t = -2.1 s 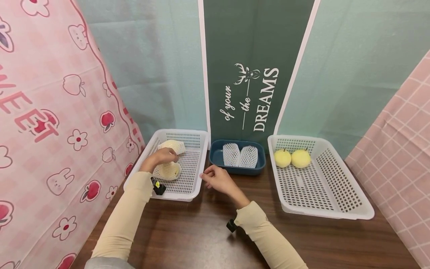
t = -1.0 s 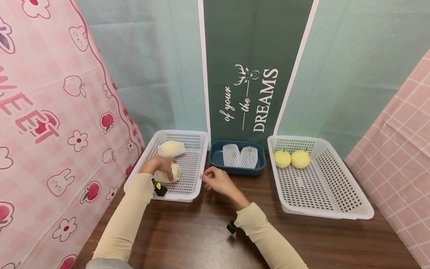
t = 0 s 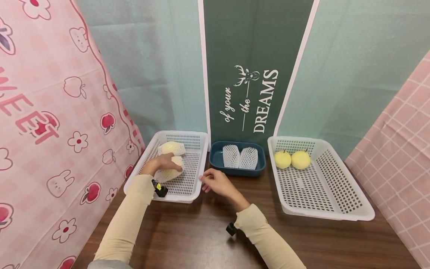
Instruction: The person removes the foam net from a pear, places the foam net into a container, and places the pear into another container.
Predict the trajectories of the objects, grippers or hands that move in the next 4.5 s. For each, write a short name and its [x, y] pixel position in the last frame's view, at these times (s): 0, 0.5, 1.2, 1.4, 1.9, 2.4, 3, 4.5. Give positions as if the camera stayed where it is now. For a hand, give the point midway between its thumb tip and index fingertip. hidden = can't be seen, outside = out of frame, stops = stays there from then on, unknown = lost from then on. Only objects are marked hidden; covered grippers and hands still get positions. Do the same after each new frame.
yellow pear: [171, 167] [172, 163] [175, 160] [176, 159] [178, 158] [182, 155] [187, 153] [209, 153]
white foam net: [170, 170] [171, 166] [173, 163] [175, 162] [177, 160] [180, 158] [186, 155] [208, 155]
left hand: [180, 163] [181, 158] [183, 154] [184, 153] [187, 153] [189, 150] [195, 148] [217, 153]
right hand: [204, 179] [203, 181] [203, 181] [203, 181] [205, 178] [207, 175] [210, 172] [229, 163]

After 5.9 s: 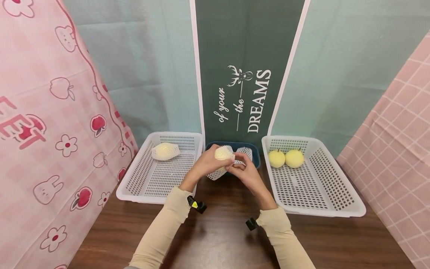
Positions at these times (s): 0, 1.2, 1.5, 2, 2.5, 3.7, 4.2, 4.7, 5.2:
yellow pear: [222, 156] [230, 154] [231, 154] [229, 154] [228, 153] [230, 156] stops
white foam net: [222, 158] [229, 155] [229, 154] [228, 153] [228, 151] [232, 153] stops
right hand: [234, 161] [243, 157] [243, 157] [242, 157] [243, 157] [246, 157] [246, 157] [247, 156] [254, 149]

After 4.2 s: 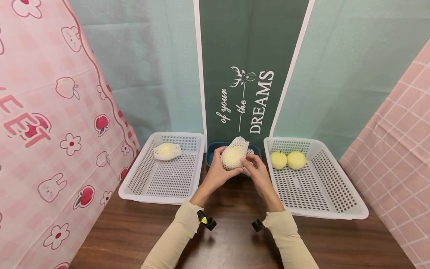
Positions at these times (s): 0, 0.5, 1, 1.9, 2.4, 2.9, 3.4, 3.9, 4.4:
right hand: [248, 158] [249, 157] [257, 150] [253, 152] [252, 157] [253, 157] [256, 161] [254, 161] [252, 159]

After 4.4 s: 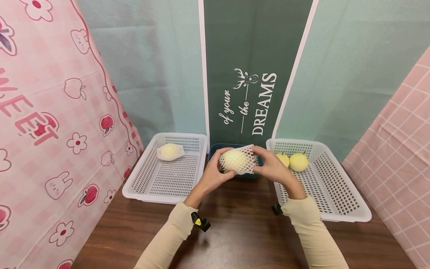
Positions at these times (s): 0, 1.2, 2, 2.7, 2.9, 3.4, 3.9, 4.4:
yellow pear: [234, 161] [242, 158] [246, 156] [250, 155] [251, 155] [255, 153] [258, 152] [260, 152]
left hand: [238, 160] [240, 159] [237, 159] [235, 158] [234, 158] [234, 157] [232, 158] [230, 157]
right hand: [254, 160] [253, 158] [259, 156] [261, 155] [261, 155] [263, 153] stops

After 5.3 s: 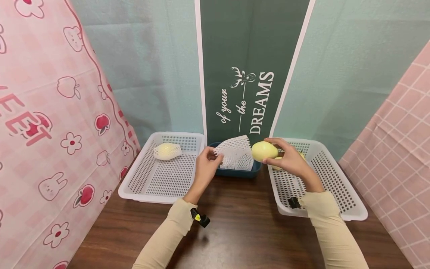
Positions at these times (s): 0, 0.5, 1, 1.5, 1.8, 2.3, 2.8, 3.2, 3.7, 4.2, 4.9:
yellow pear: [264, 152] [269, 153] [274, 155] [279, 157] [282, 159] [283, 162] [284, 166] [283, 168] [281, 169] [281, 172] [281, 173]
white foam net: [234, 152] [232, 148] [232, 147] [233, 145] [234, 143] [233, 143] [233, 143] [231, 144] [231, 149] [232, 152] [233, 155]
left hand: [224, 155] [225, 155] [225, 154] [226, 151] [227, 150] [227, 150] [229, 148] [229, 149] [229, 155] [233, 164] [241, 167]
right hand: [269, 151] [274, 153] [279, 154] [285, 156] [288, 158] [289, 161] [288, 165] [286, 168] [285, 170] [285, 173] [286, 174]

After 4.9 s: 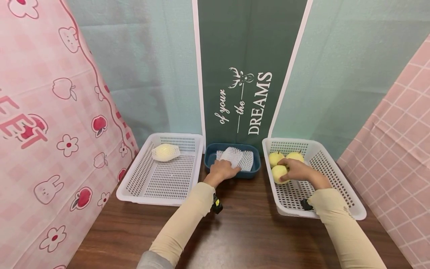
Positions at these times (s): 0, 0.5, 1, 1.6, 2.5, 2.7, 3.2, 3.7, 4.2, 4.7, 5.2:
left hand: [239, 168] [241, 168] [240, 168] [239, 169] [234, 164] [232, 161] [225, 153] [219, 150] [211, 147] [205, 146] [198, 146]
right hand: [285, 174] [284, 172] [285, 173] [285, 167] [276, 163] [272, 163] [259, 165] [247, 167] [231, 171] [217, 172] [210, 175]

